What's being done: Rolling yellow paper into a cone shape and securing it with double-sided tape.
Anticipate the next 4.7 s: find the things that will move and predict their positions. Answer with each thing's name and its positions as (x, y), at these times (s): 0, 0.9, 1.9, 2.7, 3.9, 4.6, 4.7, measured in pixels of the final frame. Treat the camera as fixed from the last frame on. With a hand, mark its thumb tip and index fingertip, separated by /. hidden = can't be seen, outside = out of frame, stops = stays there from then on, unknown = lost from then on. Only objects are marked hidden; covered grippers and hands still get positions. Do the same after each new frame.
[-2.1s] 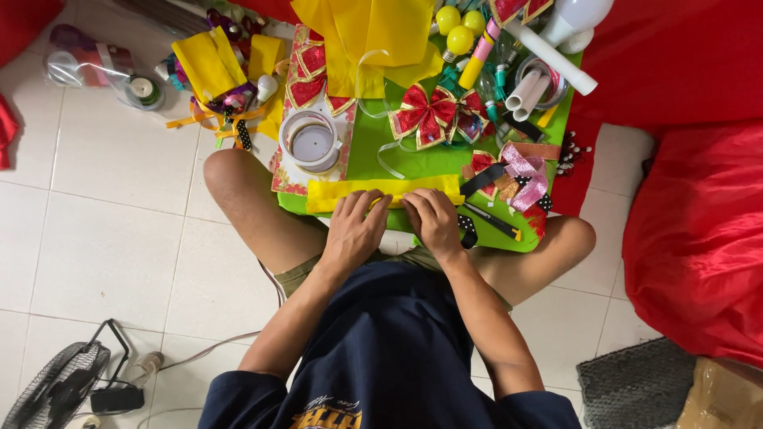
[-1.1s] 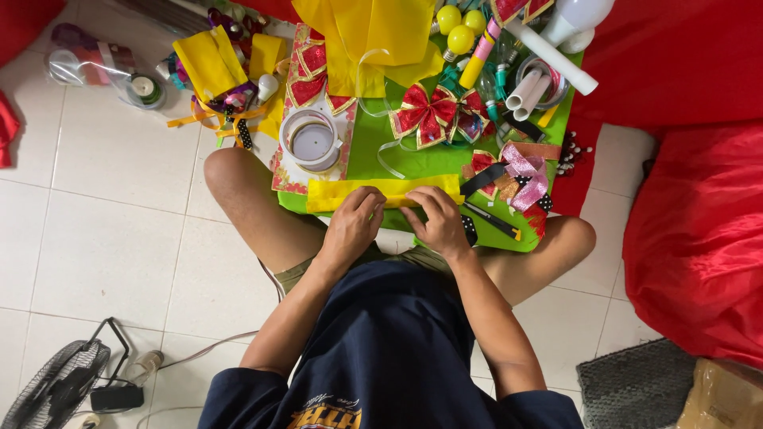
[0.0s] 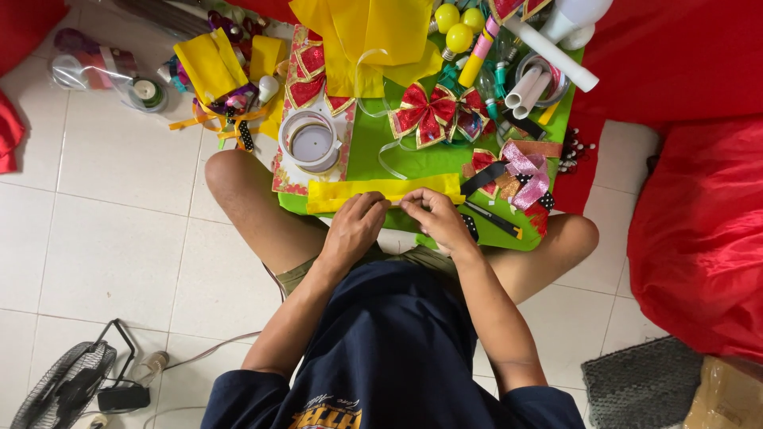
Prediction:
small white double-sided tape piece: (396, 203) (446, 179) (387, 187) (388, 192) stops
left hand: (383, 204)/(386, 206) (381, 203)/(386, 197) (373, 217)/(380, 198) (375, 219)/(376, 198) (373, 218)/(381, 188) (373, 219)/(380, 185) (373, 219)/(382, 191)
right hand: (403, 204)/(401, 202) (456, 188)/(452, 184) (403, 197)/(392, 190) (404, 210)/(392, 194) (402, 208)/(393, 197) (407, 192)/(397, 192) (407, 192)/(397, 194)

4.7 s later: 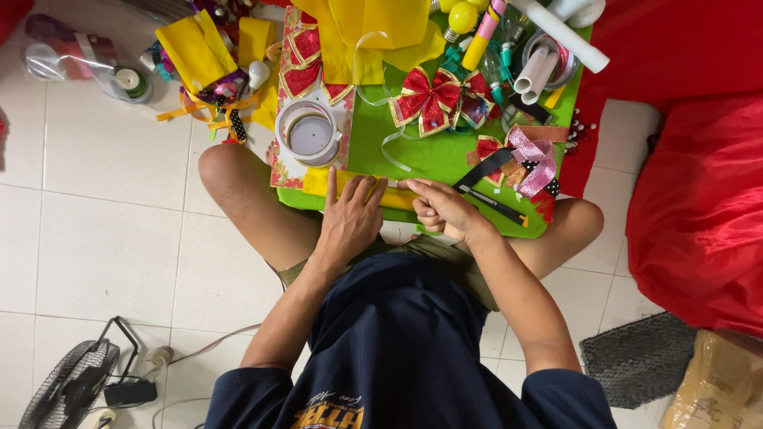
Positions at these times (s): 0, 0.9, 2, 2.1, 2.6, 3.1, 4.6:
right hand: (411, 182)/(399, 183) (411, 183)/(402, 183) (410, 184)/(401, 183) (410, 184)/(401, 183) (410, 186)/(401, 183) (411, 190)/(404, 181) (420, 220)/(406, 203)

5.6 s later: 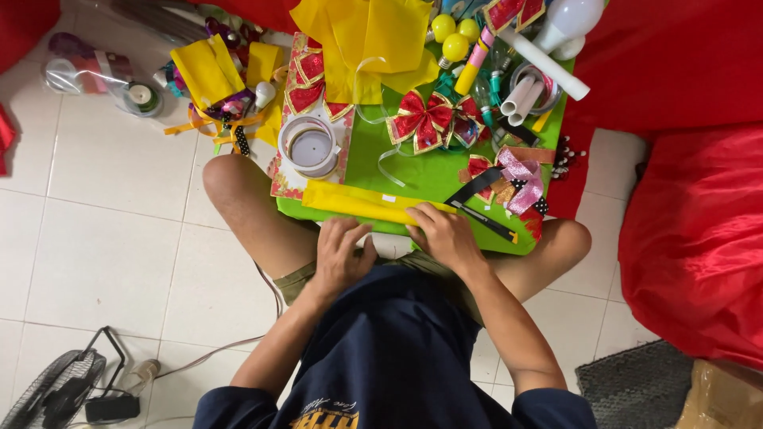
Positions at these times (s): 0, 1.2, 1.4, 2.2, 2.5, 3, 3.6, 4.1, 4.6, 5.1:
folded yellow paper strip: (379, 204) (396, 233) (398, 236) (395, 233) (397, 237) (403, 240) stops
small white double-sided tape piece: (389, 198) hidden hidden (417, 243) (416, 244) (419, 246) (427, 247) hidden hidden hidden
left hand: (371, 238)/(373, 226) (403, 261)/(402, 232) (406, 263)/(407, 235) (404, 255)/(405, 229) (401, 255)/(403, 230) (405, 247)/(410, 227) (414, 262)/(417, 225) (419, 271)/(418, 232) (423, 275)/(420, 235) (424, 278)/(420, 235)
right hand: (409, 224)/(407, 213) (404, 248)/(413, 257) (406, 251)/(425, 265) (413, 246)/(413, 251) (406, 249)/(419, 262) (427, 237)/(423, 229) (433, 243)/(434, 235) (427, 259)/(424, 250) (430, 266)/(427, 256) (429, 271)/(429, 257)

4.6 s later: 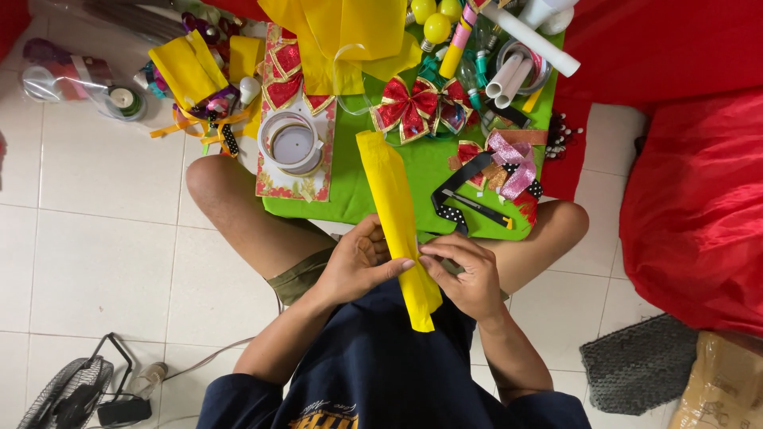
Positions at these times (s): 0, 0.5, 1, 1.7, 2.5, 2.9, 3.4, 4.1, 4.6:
folded yellow paper strip: (399, 232) (397, 230) (396, 232) (399, 236) (400, 237) (400, 237) (400, 237) (402, 240) (408, 257)
right hand: (421, 256)/(416, 246) (420, 262)/(419, 247) (417, 265)/(413, 253) (417, 271)/(413, 256) (416, 267)/(414, 257) (417, 263)/(412, 257) (419, 261)/(412, 257) (427, 268)/(425, 254) (429, 267)/(421, 265)

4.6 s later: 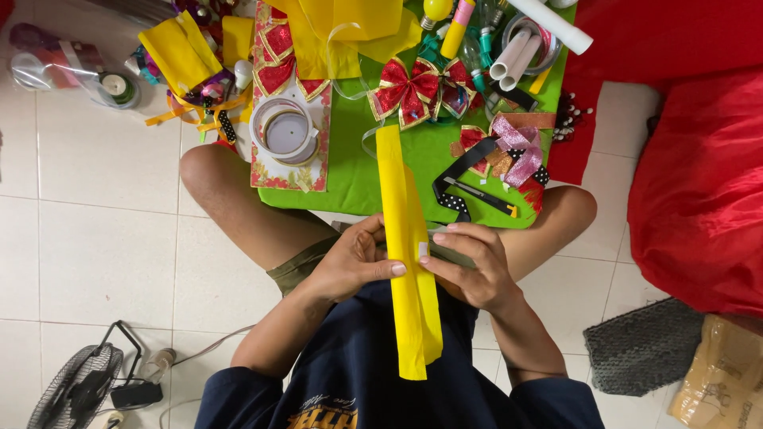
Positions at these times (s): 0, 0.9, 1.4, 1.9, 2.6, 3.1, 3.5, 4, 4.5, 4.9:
folded yellow paper strip: (408, 250) (409, 248) (408, 239) (409, 223) (410, 225) (410, 224) (412, 225) (412, 222) (412, 224) (407, 218)
left hand: (411, 266)/(412, 227) (414, 261)/(416, 227) (411, 251)/(416, 219) (410, 250)/(403, 210) (412, 257)/(409, 214) (411, 258)/(407, 213) (414, 261)/(411, 216) (413, 258)/(407, 214) (413, 261)/(410, 214) (410, 254)/(404, 209)
right hand: (429, 260)/(421, 258) (422, 253)/(422, 259) (433, 231)/(440, 216) (423, 245)/(429, 212) (424, 242)/(418, 229) (422, 238)/(422, 233) (422, 238)/(417, 231) (426, 246)/(430, 232) (422, 242)/(423, 233) (426, 235)/(427, 230)

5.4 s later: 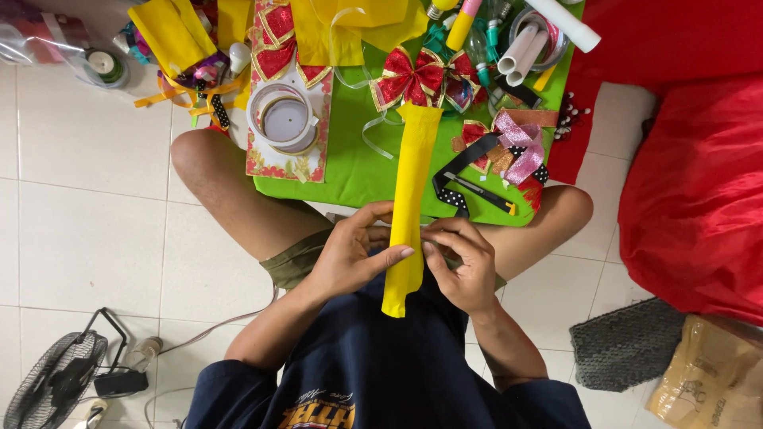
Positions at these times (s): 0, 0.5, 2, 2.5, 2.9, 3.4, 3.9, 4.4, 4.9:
folded yellow paper strip: (409, 212) (408, 213) (399, 213) (367, 184) (370, 180) (366, 180) (347, 168) (376, 175) (377, 160)
small white double-sided tape piece: (422, 232) hidden (461, 218) (553, 186) (527, 195) (514, 203) stops
left hand: (410, 252)/(405, 204) (409, 254)/(405, 206) (397, 248)/(393, 202) (373, 224)/(365, 181) (378, 219)/(369, 178) (370, 207)/(359, 171) (364, 190)/(345, 159) (404, 232)/(411, 213) (342, 181)/(352, 179)
right hand: (422, 241)/(416, 235) (416, 243)/(414, 239) (473, 219)/(468, 224) (560, 195)/(561, 197) (528, 201)/(528, 194) (470, 216)/(464, 200) (421, 233)/(423, 198) (435, 181)/(444, 155) (437, 163)/(451, 141)

